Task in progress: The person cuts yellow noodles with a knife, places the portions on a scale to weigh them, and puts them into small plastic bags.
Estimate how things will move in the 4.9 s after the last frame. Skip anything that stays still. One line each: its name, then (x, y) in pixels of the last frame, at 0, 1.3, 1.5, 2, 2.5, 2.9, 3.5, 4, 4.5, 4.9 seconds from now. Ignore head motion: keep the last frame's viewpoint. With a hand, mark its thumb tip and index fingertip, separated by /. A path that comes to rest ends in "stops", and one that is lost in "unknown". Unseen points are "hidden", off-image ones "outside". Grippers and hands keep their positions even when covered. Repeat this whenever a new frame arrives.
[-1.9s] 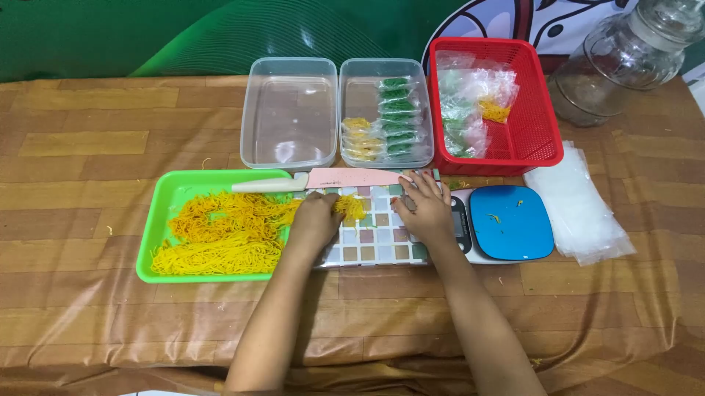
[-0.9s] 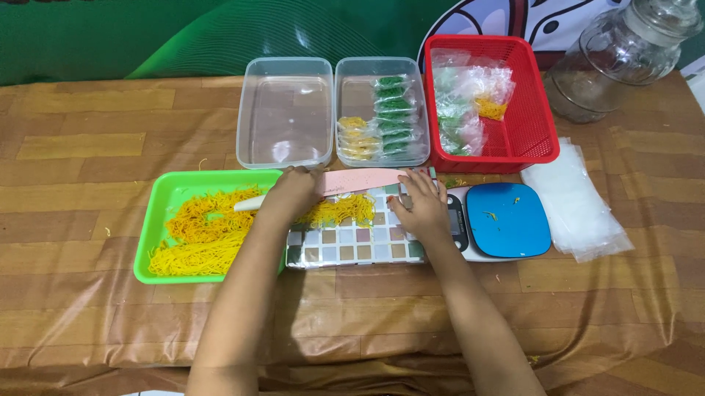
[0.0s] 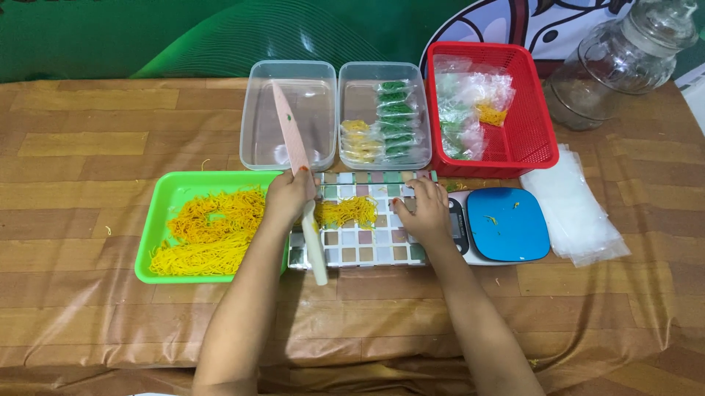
pink knife with white handle: (302, 176) (314, 226) (316, 226) (318, 217) (317, 192) (327, 182) (337, 184) stops
small portion of yellow noodles: (355, 211) (338, 216) (337, 217) (347, 219) (357, 221) (359, 226) stops
long bunch of orange-yellow noodles: (321, 215) (321, 215) (321, 215) (321, 215) (321, 215) (321, 215) (321, 215) (287, 217) (275, 216) (296, 220)
left hand: (305, 167)/(315, 178) (318, 212)/(311, 210) (319, 211)/(312, 208) (324, 204)/(312, 200) (322, 181)/(315, 163) (344, 187)/(358, 172) (329, 188)/(330, 183) (275, 236)/(272, 202) (241, 214)/(229, 201) (321, 227)/(309, 203)
right hand: (396, 202)/(409, 183) (332, 221)/(327, 204) (332, 220)/(325, 206) (339, 228)/(330, 215) (356, 227)/(355, 219) (357, 230)/(358, 220) (355, 232)/(356, 211) (355, 232)/(356, 217) stops

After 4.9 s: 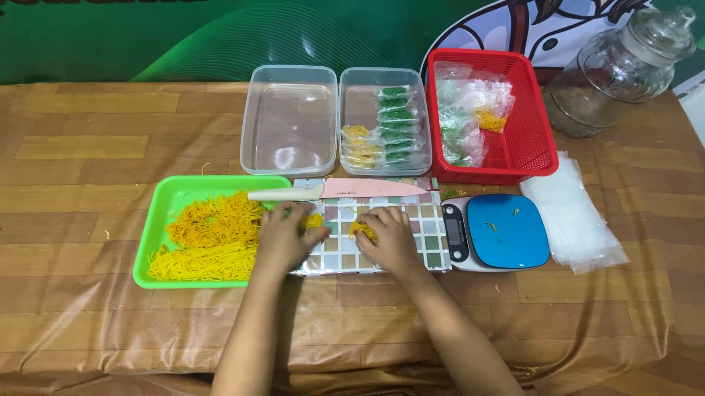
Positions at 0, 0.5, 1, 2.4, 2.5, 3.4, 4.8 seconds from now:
small portion of yellow noodles: (362, 230) (369, 217) (383, 228) (383, 223) (383, 224) (380, 223) (377, 223)
long bunch of orange-yellow noodles: (297, 222) (244, 208) (245, 214) stops
left hand: (322, 230)/(310, 206) (273, 209)/(263, 196) (375, 202)/(379, 199) (371, 205)/(375, 197) (375, 210)/(376, 198) (355, 196)/(354, 193) (356, 202)/(356, 196)
right hand: (357, 234)/(359, 221) (369, 220)/(372, 212) (391, 209)/(395, 199) (390, 209)/(390, 199) (390, 210)/(390, 200) (397, 205)/(398, 198) (383, 211)/(386, 204)

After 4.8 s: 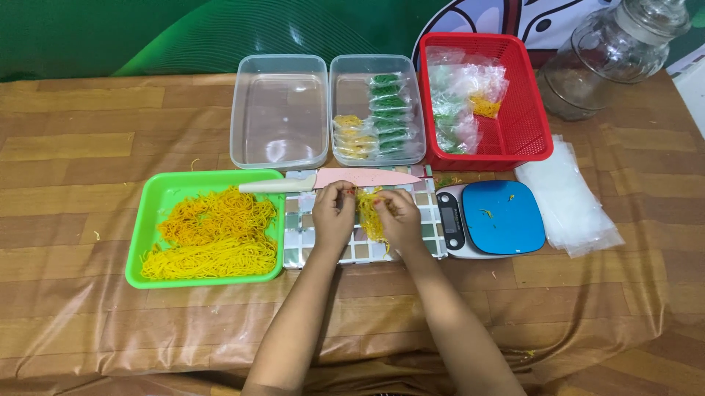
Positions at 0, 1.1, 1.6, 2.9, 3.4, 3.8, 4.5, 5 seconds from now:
small portion of yellow noodles: (371, 215) (370, 205) (369, 206) (366, 203) (363, 203) (362, 204) (382, 173) (419, 154)
left hand: (350, 193)/(349, 188) (358, 198)/(358, 186) (355, 194)/(351, 183) (328, 188)/(332, 179) (330, 188)/(335, 179) (330, 188)/(335, 179) (355, 191)/(358, 179) (360, 194)/(359, 183)
right hand: (377, 202)/(380, 195) (378, 210)/(376, 188) (385, 196)/(383, 191) (392, 208)/(387, 185) (369, 232)/(378, 187) (375, 215)/(376, 198) (393, 179)/(393, 164) (430, 157)/(434, 142)

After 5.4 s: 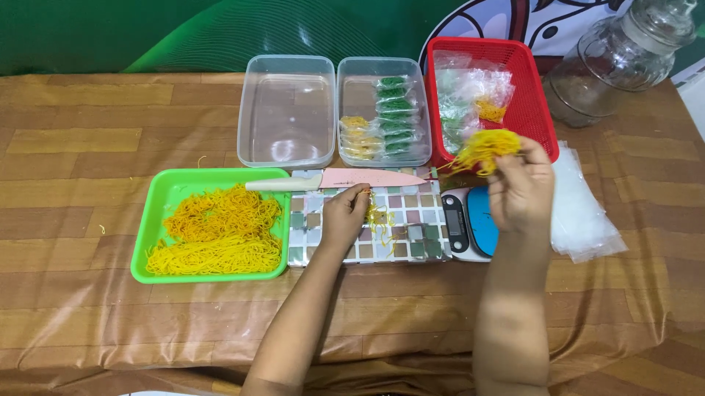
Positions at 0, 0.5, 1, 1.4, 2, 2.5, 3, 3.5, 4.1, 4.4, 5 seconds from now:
small portion of yellow noodles: (487, 148) (542, 191) (505, 217) stops
clear plastic bag: (575, 204) (575, 204) (575, 204) (575, 204) (575, 204) (575, 204) (575, 204) (575, 204) (569, 199) (569, 199) (620, 155)
right hand: (502, 155)/(512, 138) (546, 195)/(552, 181) (535, 209)/(534, 192) (413, 246)/(417, 215) (380, 209)/(379, 203) (384, 211)/(380, 203) (400, 202)/(408, 182) (453, 194)/(454, 195) (551, 216)/(570, 211) (564, 208)/(566, 210) (603, 189)/(603, 186)

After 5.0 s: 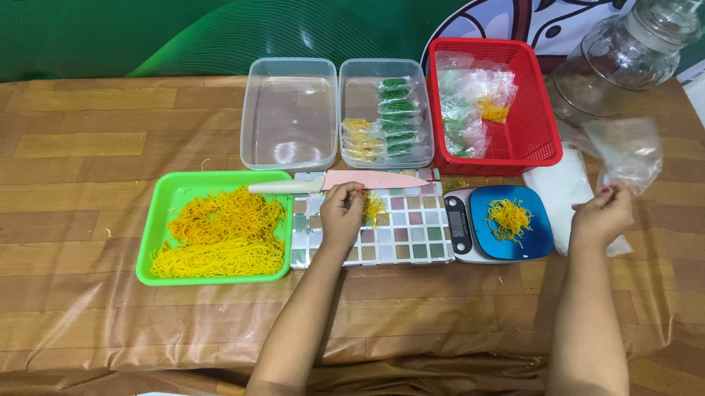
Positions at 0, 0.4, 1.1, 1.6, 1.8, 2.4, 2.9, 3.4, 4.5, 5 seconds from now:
clear plastic bag: (625, 154) (535, 133) (392, 198) (388, 208) (385, 196) (373, 169) (375, 162) (396, 172) (381, 191) (384, 204)
small clear plastic bag: (576, 136) (594, 148) stops
left hand: (359, 194)/(360, 186) (361, 193)/(362, 187) (370, 200)/(363, 177) (362, 192)/(364, 191) (345, 185)/(346, 179) (401, 226)/(389, 198) (387, 211)/(382, 206) (361, 195)/(359, 193) (369, 208)/(375, 198) (381, 210)/(374, 208)
right hand: (607, 189)/(607, 185) (513, 192)/(508, 184) (423, 193)/(420, 179) (421, 196)/(416, 192) (429, 191)/(424, 190) (400, 206)/(402, 201) (392, 210)/(391, 209) (389, 211)/(387, 202) (389, 207)/(390, 194) (402, 211)/(396, 209)

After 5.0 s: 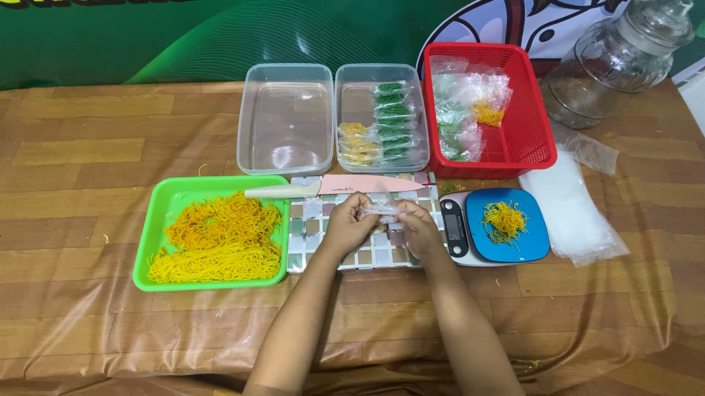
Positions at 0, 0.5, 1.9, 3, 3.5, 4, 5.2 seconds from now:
small portion of yellow noodles: (504, 221) (504, 221) (504, 221) (504, 221) (502, 218) (498, 220) (384, 196)
left hand: (378, 214)/(372, 212) (371, 208)/(375, 203) (378, 215)/(374, 200) (362, 198)/(359, 184) (362, 197)/(359, 185) (364, 197)/(361, 186) (367, 197)/(369, 189)
right hand: (400, 215)/(394, 213) (386, 218)/(394, 218) (389, 213)/(390, 191) (390, 213)/(397, 198) (480, 243)/(516, 198) (495, 225)/(505, 212) (398, 208)/(391, 182)

